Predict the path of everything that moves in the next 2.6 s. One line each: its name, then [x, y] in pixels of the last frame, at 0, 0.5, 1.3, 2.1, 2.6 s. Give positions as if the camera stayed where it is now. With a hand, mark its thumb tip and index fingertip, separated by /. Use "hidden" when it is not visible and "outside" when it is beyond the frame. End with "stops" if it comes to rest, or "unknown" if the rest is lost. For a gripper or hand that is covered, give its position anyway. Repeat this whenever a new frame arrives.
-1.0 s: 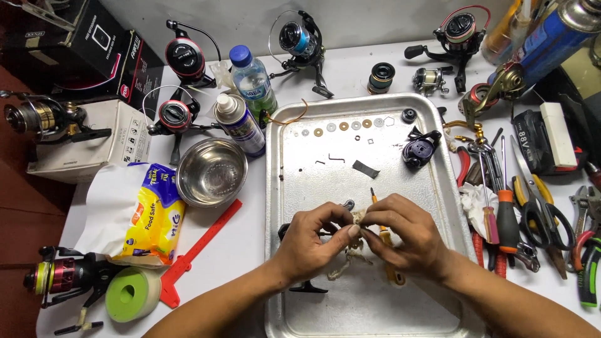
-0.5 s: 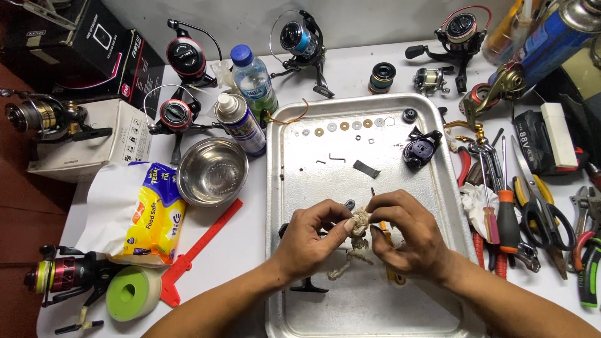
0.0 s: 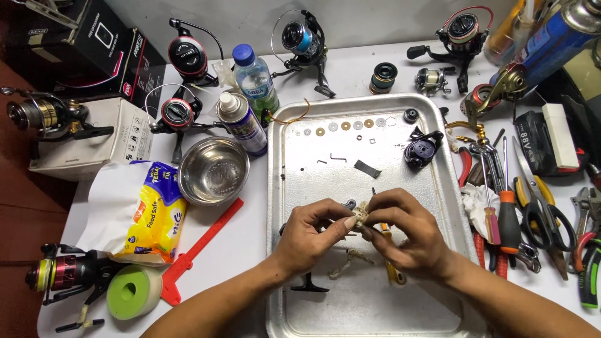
dirty crumpled wipe: [361, 219] [362, 217] [362, 220] [340, 237] [343, 229]
small metal reel part: hidden hidden hidden [365, 213] [364, 228]
left hand: [354, 220]/[356, 218] [357, 221]/[358, 220] [355, 224]/[352, 221] [318, 239]/[329, 251] [360, 233]/[356, 225]
right hand: [364, 227]/[363, 224] [370, 217]/[370, 210] [378, 221]/[376, 220] [373, 218]/[377, 210] [372, 231]/[368, 223]

